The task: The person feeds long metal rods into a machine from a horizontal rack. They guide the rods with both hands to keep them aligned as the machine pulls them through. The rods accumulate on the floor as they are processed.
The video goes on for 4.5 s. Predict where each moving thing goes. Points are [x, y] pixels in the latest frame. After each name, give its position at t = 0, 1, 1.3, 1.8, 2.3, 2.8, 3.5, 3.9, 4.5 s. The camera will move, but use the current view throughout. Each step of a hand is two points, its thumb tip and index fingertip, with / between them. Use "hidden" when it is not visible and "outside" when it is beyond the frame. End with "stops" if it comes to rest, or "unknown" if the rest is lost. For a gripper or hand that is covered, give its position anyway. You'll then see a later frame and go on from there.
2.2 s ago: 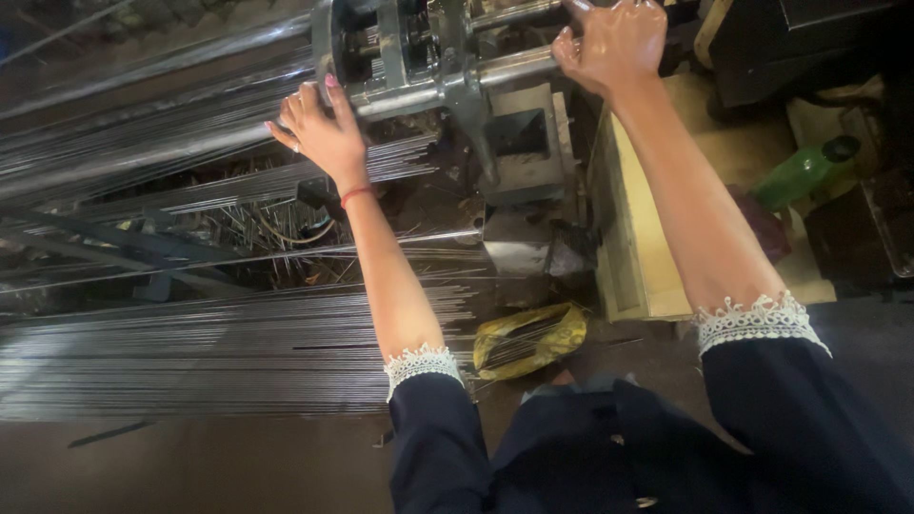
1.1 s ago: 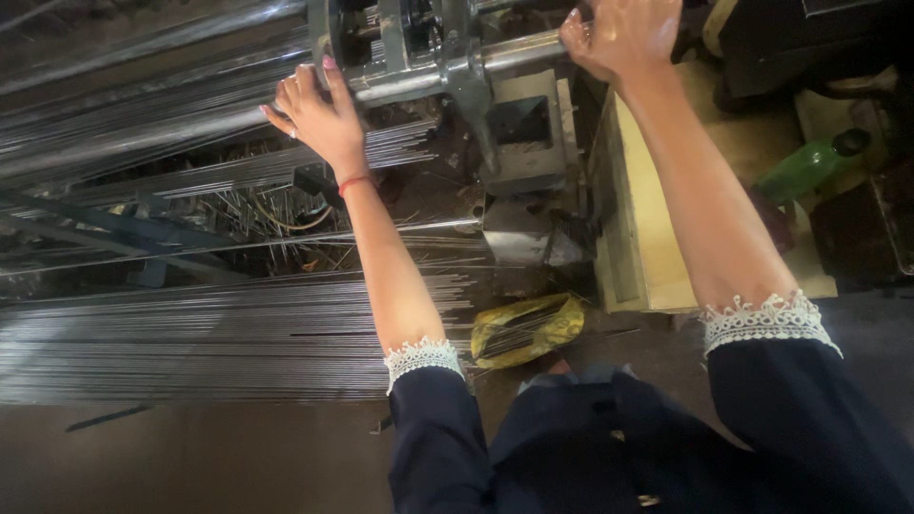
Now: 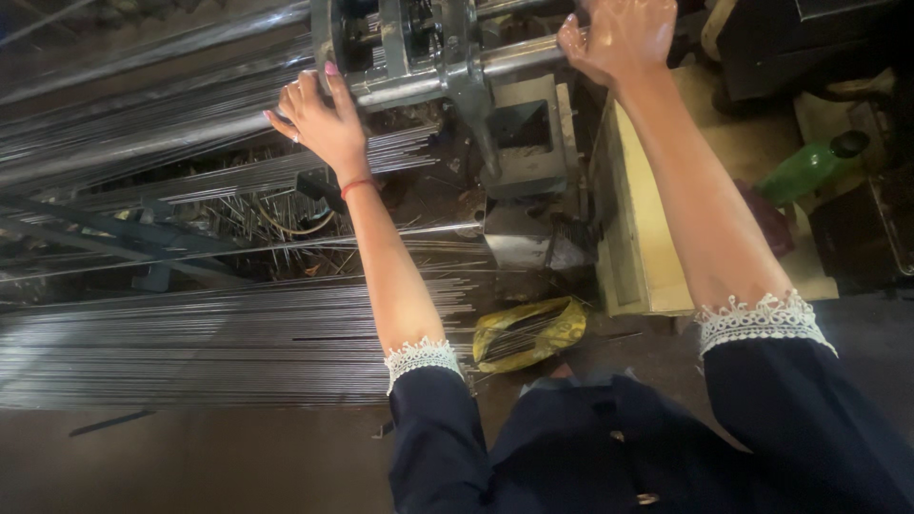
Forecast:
right hand: [574, 20]/[600, 12] [576, 27]/[597, 18] [577, 29]/[595, 18] [577, 28]/[601, 23] [570, 27]/[608, 33] [569, 26]/[601, 43] [568, 26]/[604, 50] [569, 27]/[604, 40] [567, 25]/[607, 49]

